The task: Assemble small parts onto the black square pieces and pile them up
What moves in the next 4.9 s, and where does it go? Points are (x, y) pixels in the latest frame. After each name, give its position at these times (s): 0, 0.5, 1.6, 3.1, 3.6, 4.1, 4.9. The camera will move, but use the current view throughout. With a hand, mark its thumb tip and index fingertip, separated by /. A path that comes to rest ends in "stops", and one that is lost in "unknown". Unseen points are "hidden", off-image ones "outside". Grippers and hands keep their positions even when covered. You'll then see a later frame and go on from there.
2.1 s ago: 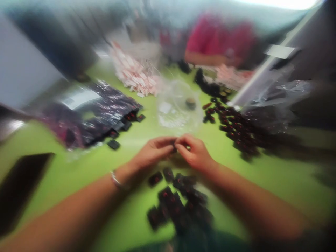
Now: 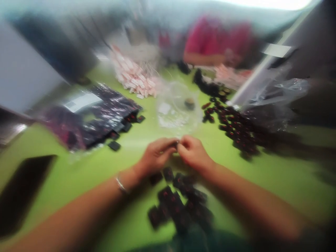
black square piece: (176, 146) (175, 145) (175, 144) (176, 146) (176, 147) (173, 173) (173, 173)
black square piece: hidden hidden hidden hidden hidden (132, 118) (168, 140)
left hand: (176, 150)/(179, 142) (176, 147)/(177, 140) (175, 149)/(178, 139) (174, 150)/(177, 139) (158, 134)/(156, 126) (143, 130)/(146, 127) (169, 141)/(170, 134)
right hand: (178, 147)/(182, 150) (176, 144)/(180, 148) (177, 145)/(180, 149) (177, 147)/(181, 149) (175, 145)/(177, 151) (185, 148)/(183, 151) (181, 147)/(181, 148)

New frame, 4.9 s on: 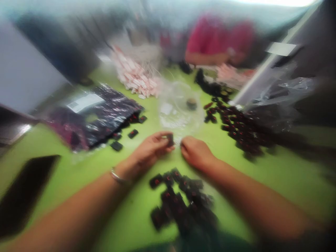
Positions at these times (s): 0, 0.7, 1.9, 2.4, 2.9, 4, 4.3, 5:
black square piece: (170, 140) (169, 139) (176, 147) (172, 142) (168, 137) (168, 138) (170, 140) (177, 147)
left hand: (172, 141)/(172, 134) (171, 140)/(172, 134) (176, 148)/(178, 141) (173, 143)/(174, 135) (168, 137)/(169, 129) (170, 139)/(170, 132) (172, 141)/(171, 134) (176, 150)/(177, 141)
right hand: (183, 147)/(183, 148) (184, 149)/(184, 151) (182, 148)/(182, 151) (180, 153)/(171, 146) (184, 145)/(183, 147) (185, 148)/(184, 151) (184, 146)/(183, 149) (183, 146)/(181, 148)

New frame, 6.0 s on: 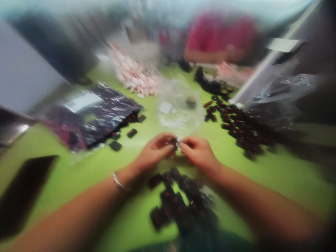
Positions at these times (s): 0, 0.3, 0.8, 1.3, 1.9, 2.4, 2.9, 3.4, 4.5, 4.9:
black square piece: (176, 145) (177, 145) (177, 147) (179, 147) (177, 145) (178, 147) (178, 148) (177, 151) (179, 174) (179, 174)
black square piece: (132, 133) (132, 133) (132, 133) (132, 133) (132, 133) (132, 133) (132, 133) (132, 133) (159, 139) (171, 142)
left hand: (176, 147)/(176, 139) (177, 149)/(178, 140) (176, 152)/(179, 143) (178, 151)/(179, 143) (177, 148)/(178, 140) (176, 151)/(179, 142) (177, 152)/(179, 143) (168, 143)/(163, 132) (162, 143)/(161, 138) (172, 144)/(174, 136)
right hand: (179, 144)/(180, 148) (179, 144)/(182, 150) (180, 148)/(184, 152) (180, 145)/(184, 149) (177, 144)/(181, 148) (179, 148)/(183, 150) (180, 149)/(183, 151) (177, 149)/(181, 155) (182, 146)/(182, 148) (182, 143)/(183, 146)

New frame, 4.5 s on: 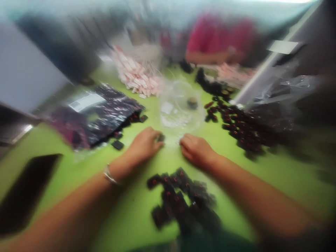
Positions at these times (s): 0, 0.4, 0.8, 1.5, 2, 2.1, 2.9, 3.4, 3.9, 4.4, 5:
black square piece: (160, 138) (173, 141) (174, 143) (175, 144) (175, 141) (169, 134) (168, 135) (174, 141) (175, 143) (173, 141) (177, 144)
left hand: (163, 143)/(162, 137) (173, 143)/(175, 136) (174, 145)/(177, 139) (175, 148)/(176, 140) (175, 144)/(175, 137) (170, 137)/(169, 126) (169, 136)/(169, 128) (175, 143)/(177, 135) (176, 144)/(175, 137) (173, 142)/(173, 133) (177, 147)/(178, 138)
right hand: (183, 145)/(183, 148) (183, 142)/(184, 145) (182, 147)/(182, 150) (182, 148)/(182, 152) (178, 141)/(184, 144) (187, 131)/(189, 136) (180, 145)/(181, 146) (184, 141)/(182, 144) (182, 143)/(180, 144) (183, 147)/(173, 139) (180, 142)/(182, 146)

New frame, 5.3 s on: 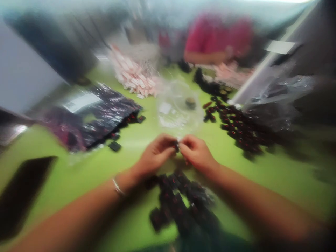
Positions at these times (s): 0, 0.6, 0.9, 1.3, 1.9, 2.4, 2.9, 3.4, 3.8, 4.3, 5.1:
black square piece: (177, 146) (176, 146) (176, 146) (177, 146) (176, 146) (176, 148) (174, 153) (171, 173) stops
black square piece: (141, 119) (141, 119) (141, 119) (141, 119) (141, 119) (141, 119) (143, 124) (144, 129) (145, 132) (154, 137) (172, 146)
left hand: (176, 150)/(177, 142) (176, 147)/(176, 140) (176, 149)/(176, 142) (175, 147)/(176, 140) (174, 148)/(175, 139) (176, 149)/(177, 142) (156, 132)/(156, 118) (148, 132)/(152, 116) (149, 129)/(146, 130) (153, 139)/(159, 137) (172, 147)/(175, 141)
right hand: (179, 146)/(182, 149) (178, 143)/(182, 148) (179, 146)/(183, 150) (178, 143)/(182, 147) (179, 143)/(181, 147) (179, 147)/(184, 150) (175, 152)/(178, 158) (190, 139)/(187, 142) (185, 145)/(184, 148) (185, 146)/(185, 148) (182, 148)/(184, 152)

